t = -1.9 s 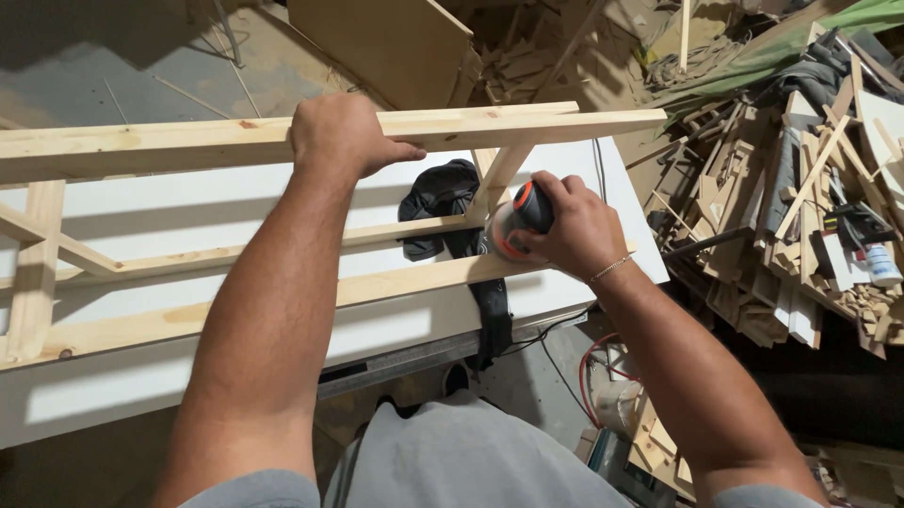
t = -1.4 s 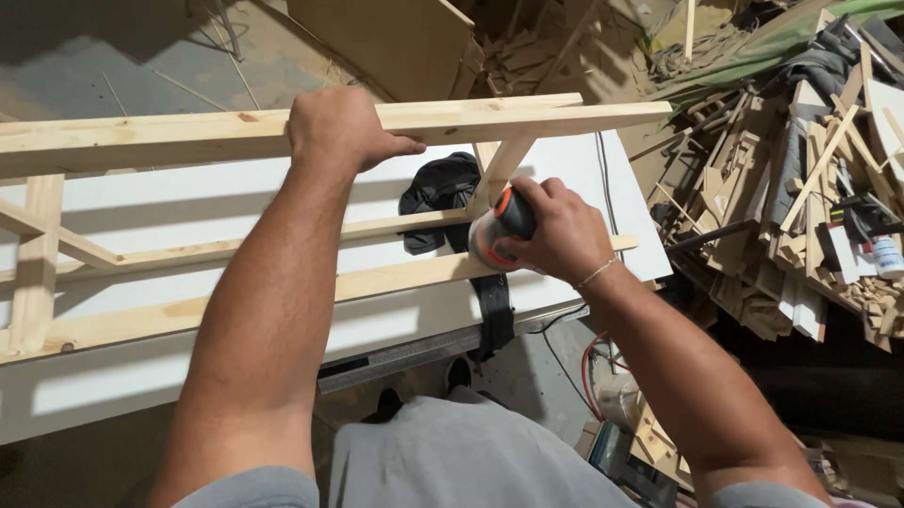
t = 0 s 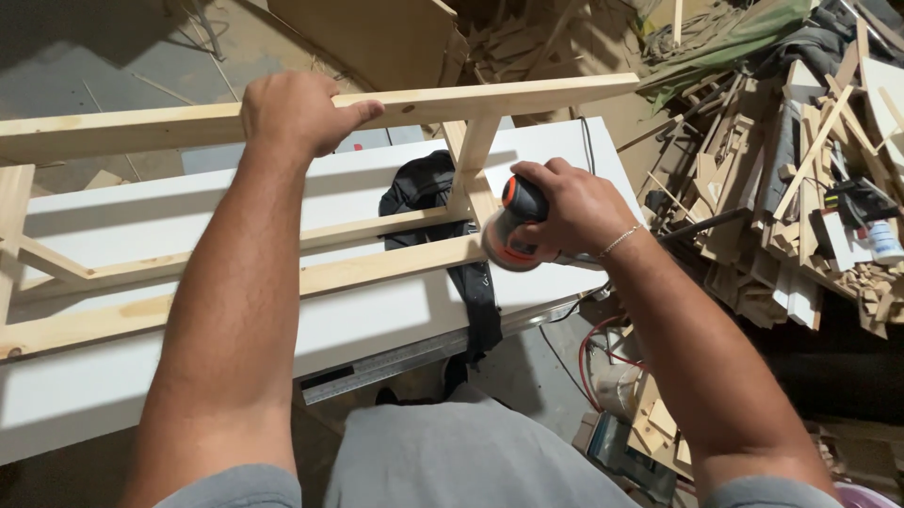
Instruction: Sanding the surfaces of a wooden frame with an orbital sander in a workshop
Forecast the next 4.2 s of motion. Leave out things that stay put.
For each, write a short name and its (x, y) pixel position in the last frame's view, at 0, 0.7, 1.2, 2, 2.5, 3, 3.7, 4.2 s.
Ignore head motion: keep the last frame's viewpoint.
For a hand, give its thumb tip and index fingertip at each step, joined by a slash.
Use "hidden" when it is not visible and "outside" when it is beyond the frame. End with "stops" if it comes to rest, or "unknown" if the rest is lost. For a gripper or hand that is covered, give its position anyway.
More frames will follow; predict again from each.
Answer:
black and orange orbital sander: (516, 223) (513, 215) (498, 186) (496, 188) (500, 182) (502, 190) (512, 181) (557, 182)
right hand: (519, 240)/(516, 170) (512, 235)/(507, 163) (503, 199)/(491, 140) (498, 210)/(492, 141) (502, 205)/(500, 136) (505, 213)/(502, 144) (518, 198)/(515, 138) (559, 205)/(560, 131)

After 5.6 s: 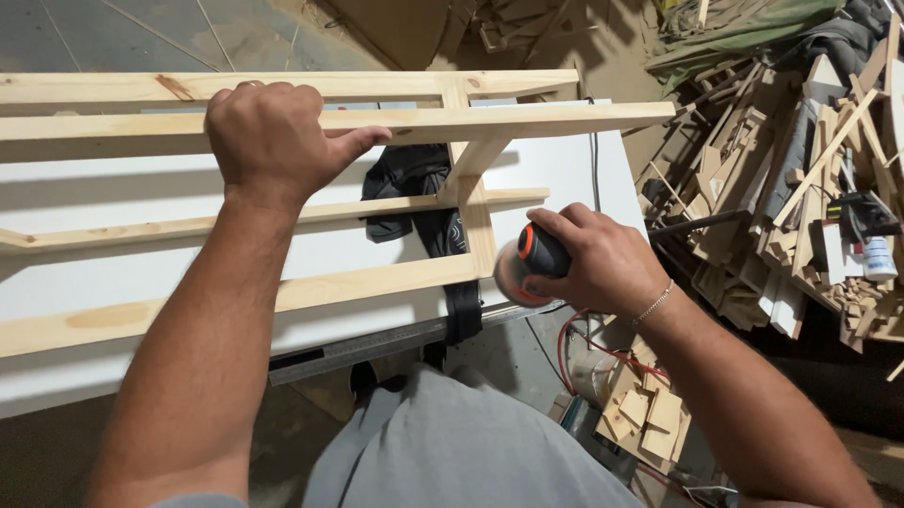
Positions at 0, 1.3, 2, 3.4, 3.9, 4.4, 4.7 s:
black and orange orbital sander: (531, 264) (534, 266) (501, 268) (488, 226) (484, 199) (474, 201) (475, 198)
light wooden frame: (339, 212) (342, 212) (339, 216) (331, 220) (324, 222) (318, 228) (317, 231)
left hand: (393, 131)/(300, 135) (391, 127)/(299, 130) (387, 125)/(300, 128) (387, 110)/(298, 114) (379, 91)/(298, 109) (383, 91)/(302, 111) (385, 95)/(306, 125)
right hand: (533, 287)/(532, 215) (534, 289)/(533, 218) (501, 292)/(499, 223) (494, 246)/(494, 173) (483, 213)/(485, 148) (448, 181)/(480, 151) (450, 179)/(483, 152)

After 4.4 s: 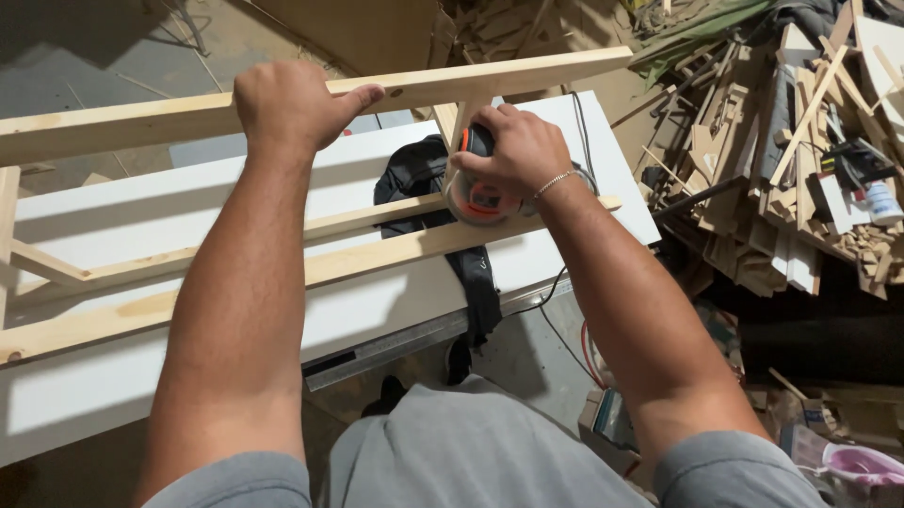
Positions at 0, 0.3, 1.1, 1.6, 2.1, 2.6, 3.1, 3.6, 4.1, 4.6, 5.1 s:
black and orange orbital sander: (479, 176) (480, 173) (483, 173) (485, 169) (485, 196) (480, 200) (474, 170) (472, 180) (489, 211) (440, 227) (475, 222)
right hand: (453, 160)/(478, 132) (455, 158)/(481, 132) (460, 156)/(485, 129) (461, 153)/(486, 124) (465, 186)/(486, 150) (466, 197)/(482, 152) (458, 167)/(478, 125) (458, 180)/(470, 137) (482, 216)/(482, 165) (431, 233)/(427, 172) (467, 228)/(473, 180)

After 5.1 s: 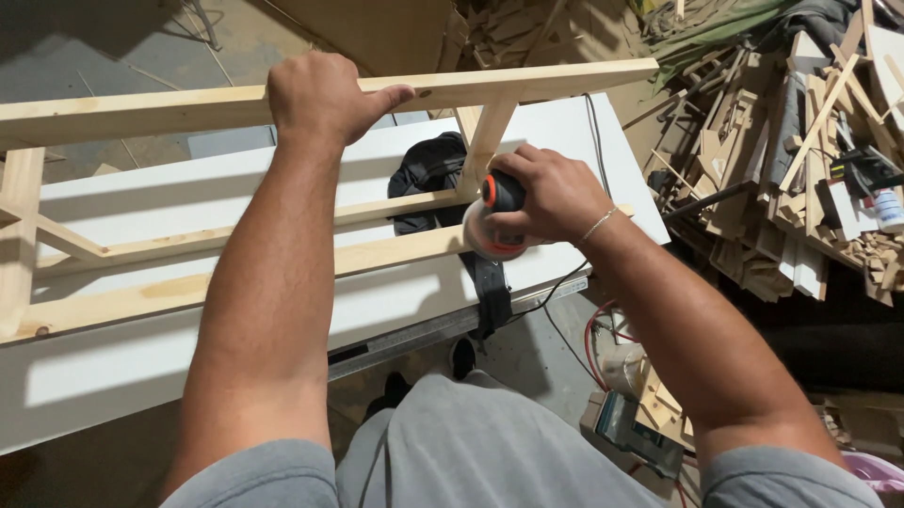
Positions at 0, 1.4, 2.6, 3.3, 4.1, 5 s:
black and orange orbital sander: (497, 216) (496, 175) (529, 215) (504, 200) (533, 212) (548, 206)
right hand: (490, 222)/(496, 175) (483, 176)/(497, 132) (535, 233)/(525, 159) (508, 218)/(502, 144) (535, 230)/(534, 158) (553, 224)/(543, 150)

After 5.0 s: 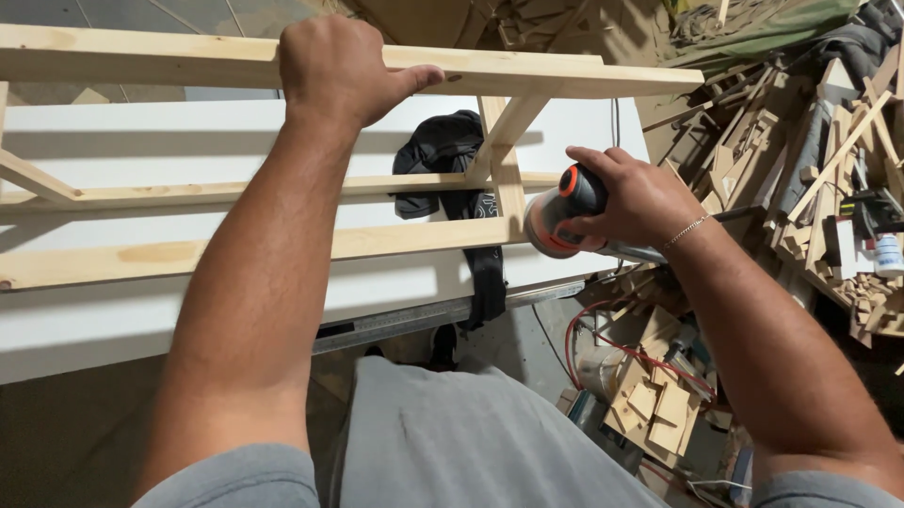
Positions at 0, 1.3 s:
black and orange orbital sander: (566, 212) (533, 227)
right hand: (569, 232)/(570, 151) (537, 249)/(530, 169)

